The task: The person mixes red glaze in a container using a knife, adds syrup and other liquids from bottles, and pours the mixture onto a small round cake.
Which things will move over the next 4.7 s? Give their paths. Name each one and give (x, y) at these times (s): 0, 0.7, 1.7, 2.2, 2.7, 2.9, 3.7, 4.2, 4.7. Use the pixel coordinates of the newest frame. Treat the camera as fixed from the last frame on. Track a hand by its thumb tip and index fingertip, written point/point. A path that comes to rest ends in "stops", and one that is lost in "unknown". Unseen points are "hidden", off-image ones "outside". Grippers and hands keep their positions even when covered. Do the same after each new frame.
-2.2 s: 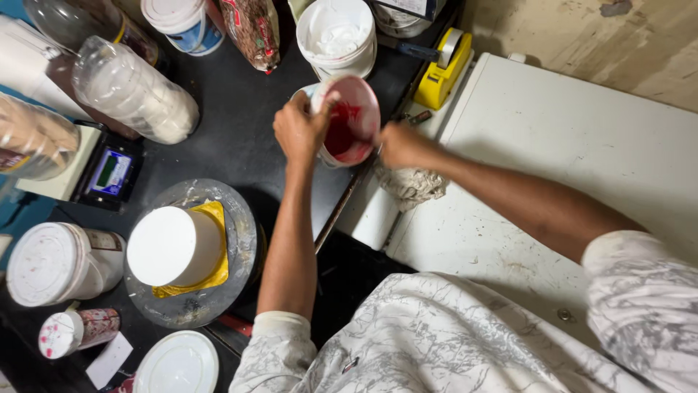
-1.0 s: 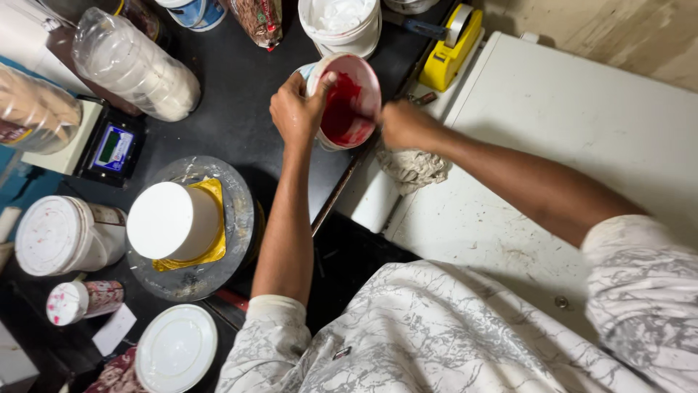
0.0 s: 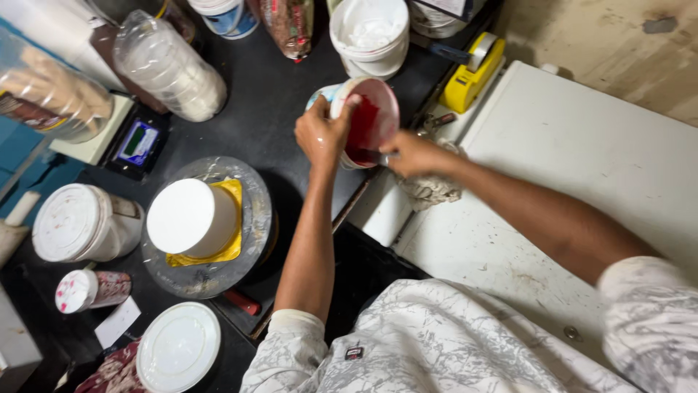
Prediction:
white plastic tub of red glaze: (361, 121) (362, 129) (349, 149) (357, 146) (365, 142) stops
long palette knife with blue handle: (382, 158) (421, 111) (435, 132) (406, 128) (475, 189) (455, 214) (458, 205) (458, 235) (444, 134)
left hand: (358, 94)/(328, 121) (334, 104)/(316, 136) (300, 145)/(311, 170) unknown
right hand: (399, 159)/(386, 150) (422, 118)/(394, 109) (436, 136)/(448, 142) (424, 138)/(398, 130) (485, 204)/(475, 188) (473, 226)/(462, 211) (462, 212)/(456, 196) (450, 231)/(439, 221) (470, 149)/(438, 136)

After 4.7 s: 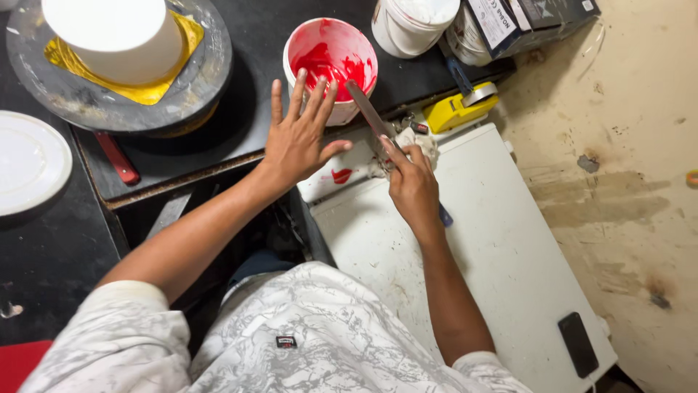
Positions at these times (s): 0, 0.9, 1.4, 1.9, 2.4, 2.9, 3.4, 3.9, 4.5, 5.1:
long palette knife with blue handle: (390, 142) (359, 217) (382, 151) (446, 238) (446, 232) (445, 196) (436, 220) stops
crumpled off-white rag: (414, 147) (414, 147) (414, 147) (414, 147) (418, 173) (407, 216) (383, 161) (286, 198) (267, 280) (468, 327)
left hand: (355, 145)/(333, 80) (338, 202)/(324, 168) (351, 140)/(317, 82) (411, 202)/(418, 160) (412, 147)/(405, 152) (371, 165)/(401, 204) (288, 198)/(316, 201) (199, 247)/(230, 235) (190, 297)/(246, 265) (431, 317)/(418, 293)
right hand: (399, 169)/(385, 139) (361, 223)/(362, 206) (389, 173)/(379, 143) (444, 243)/(452, 229) (448, 235)/(450, 225) (419, 209)/(429, 196) (378, 167)/(381, 163) (274, 222)/(278, 205) (280, 274)/(278, 251) (486, 334)/(487, 316)

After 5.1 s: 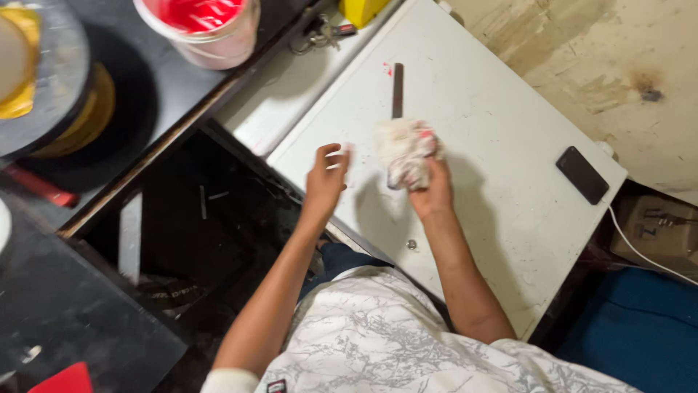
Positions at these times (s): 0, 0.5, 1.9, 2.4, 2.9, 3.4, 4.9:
white plastic tub of red glaze: (201, 26) (201, 26) (201, 26) (201, 26) (201, 26) (201, 26) outside
long palette knife with blue handle: (397, 107) (359, 155) (240, 171) (195, 126) (24, 362) (120, 213) (324, 66)
crumpled off-white rag: (407, 153) (439, 152) (369, 45) (293, 110) (98, 285) (12, 290) (12, 290)
left hand: (351, 149)/(346, 145) (403, 160)/(390, 156) (219, 139)/(240, 161) (130, 180)/(178, 195) outside (52, 340)/(123, 296) (95, 12)/(107, 46)
right hand: (427, 153)/(426, 138) (461, 162)/(459, 150) (364, 66)/(358, 41) (306, 92)/(294, 84) (58, 260)/(58, 267) (65, 228)/(46, 208) (186, 39)/(169, 23)

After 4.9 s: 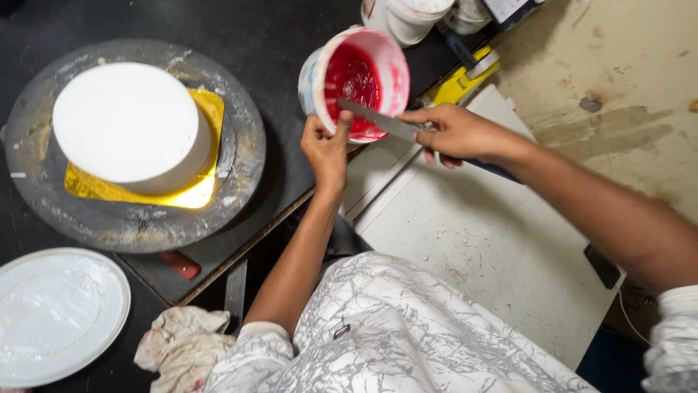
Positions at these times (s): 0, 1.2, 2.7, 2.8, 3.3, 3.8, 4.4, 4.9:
long palette knife with blue handle: (412, 132) (397, 133) (417, 114) (395, 144) (401, 137) (384, 145) (422, 112) (391, 147)
left hand: (346, 110)/(332, 132) (361, 111)/(335, 126) (375, 123)/(336, 134) (381, 125)/(340, 134) (374, 124)/(344, 136) (376, 125)/(350, 136) (367, 126)/(347, 136) (344, 120)/(330, 137)
right hand: (421, 142)/(395, 122) (416, 134)/(398, 114) (435, 132)/(425, 102) (410, 172)/(400, 143) (408, 142)/(394, 134) (394, 153)/(381, 147) (428, 125)/(415, 110) (394, 154)/(382, 142)

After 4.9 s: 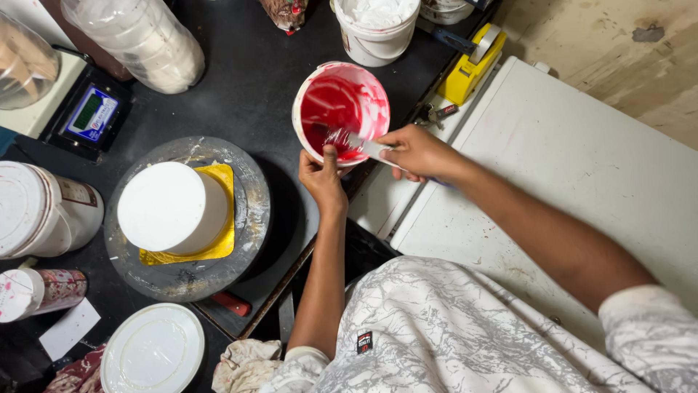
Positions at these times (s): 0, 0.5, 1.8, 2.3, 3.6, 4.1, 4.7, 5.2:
white plastic tub of red glaze: (340, 114) (321, 117) (344, 112) (342, 117) (320, 115) (317, 102) (69, 93) (3, 135)
long palette knife with blue handle: (382, 152) (456, 144) (411, 105) (443, 109) (399, 119) (373, 125) (200, 105) (188, 156)
left hand: (326, 145)/(324, 162) (301, 142)/(311, 155) (343, 149)/(330, 168) (356, 151)/(328, 170) (337, 151)/(321, 169) (325, 139)/(308, 158) (128, 176)/(106, 180) (96, 203)/(53, 209)
right hand: (385, 157)/(374, 150) (470, 160)/(435, 144) (433, 117)/(397, 106) (456, 108)/(430, 104) (399, 141)/(385, 126) (381, 132)/(361, 115) (246, 119)/(198, 106) (220, 154)/(173, 144)

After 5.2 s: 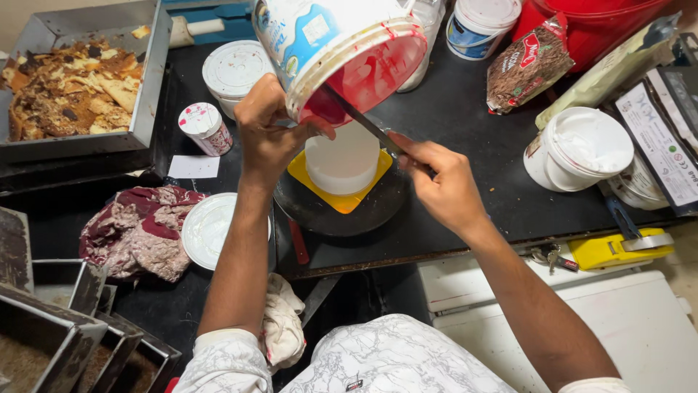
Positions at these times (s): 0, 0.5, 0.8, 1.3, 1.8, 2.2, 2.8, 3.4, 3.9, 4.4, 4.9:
white plastic tub of red glaze: (341, 57) (325, 63) (301, 56) (324, 58) (315, 55) (272, 45) (330, 46) (483, 175) (463, 165) stops
long palette knife with blue handle: (393, 145) (381, 142) (378, 145) (399, 139) (410, 158) (412, 163) (506, 115) (557, 209) (535, 248) (391, 180) (379, 176)
round grey cake turntable: (340, 181) (340, 181) (340, 181) (340, 181) (340, 181) (340, 181) (340, 181) (340, 181) (340, 181) (323, 170) (324, 172)
left hand: (335, 128)/(309, 110) (325, 119)/(287, 114) (291, 87)/(261, 101) (320, 118)/(285, 116) (312, 77)/(279, 94) (253, 63)/(246, 75) (299, 58)/(306, 76) (468, 175)/(461, 195) (328, 239)/(329, 228) (287, 214)/(300, 213) (300, 224)/(321, 235)
right hand: (409, 161)/(394, 132) (397, 162)/(386, 134) (401, 170)/(383, 143) (411, 149)/(398, 121) (425, 178)/(410, 146) (425, 186)/(404, 161) (515, 119)/(503, 89) (551, 215)/(551, 185) (541, 279)/(541, 251) (411, 202)/(404, 182) (399, 200)/(391, 180)

